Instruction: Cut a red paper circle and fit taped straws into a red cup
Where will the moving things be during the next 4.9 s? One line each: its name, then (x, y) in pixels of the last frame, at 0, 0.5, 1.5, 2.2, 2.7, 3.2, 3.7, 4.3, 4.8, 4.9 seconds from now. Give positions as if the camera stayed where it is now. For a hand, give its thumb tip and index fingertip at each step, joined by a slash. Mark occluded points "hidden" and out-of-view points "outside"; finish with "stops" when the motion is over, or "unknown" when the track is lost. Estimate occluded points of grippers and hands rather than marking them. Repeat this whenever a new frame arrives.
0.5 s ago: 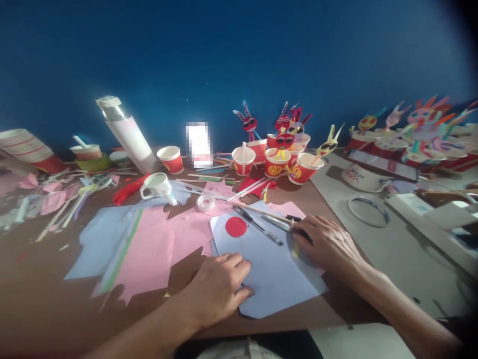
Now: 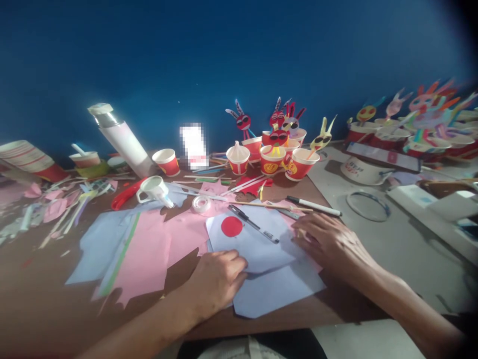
black-handled scissors: (293, 216) (310, 226) stops
pale blue paper sheet: (255, 242) (261, 232) (242, 230) (242, 230) (242, 230) (242, 230) (243, 233) (276, 207) (326, 195) (317, 194)
red paper circle: (232, 226) (232, 226) (232, 226) (232, 226) (232, 226) (232, 226) (233, 230) (243, 215) (251, 202) (253, 200)
small yellow paper cutout: hidden hidden (230, 259) (271, 190) (266, 189) stops
left hand: (243, 270)/(240, 276) (239, 248)/(240, 259) (230, 252)/(236, 244) (220, 240)/(225, 242) (219, 235)/(223, 240) (218, 238)/(223, 241) (211, 232)/(216, 234) (200, 220)/(207, 218) (228, 211)/(238, 215) (237, 207)/(244, 211)
right hand: (296, 236)/(292, 227) (304, 265)/(296, 251) (238, 255)/(234, 250) (275, 184)/(274, 189) (249, 221)/(252, 219) (247, 278)/(245, 262) (263, 249)/(257, 253) (293, 189)/(291, 199) (400, 195)/(384, 207) (379, 210)/(363, 207)

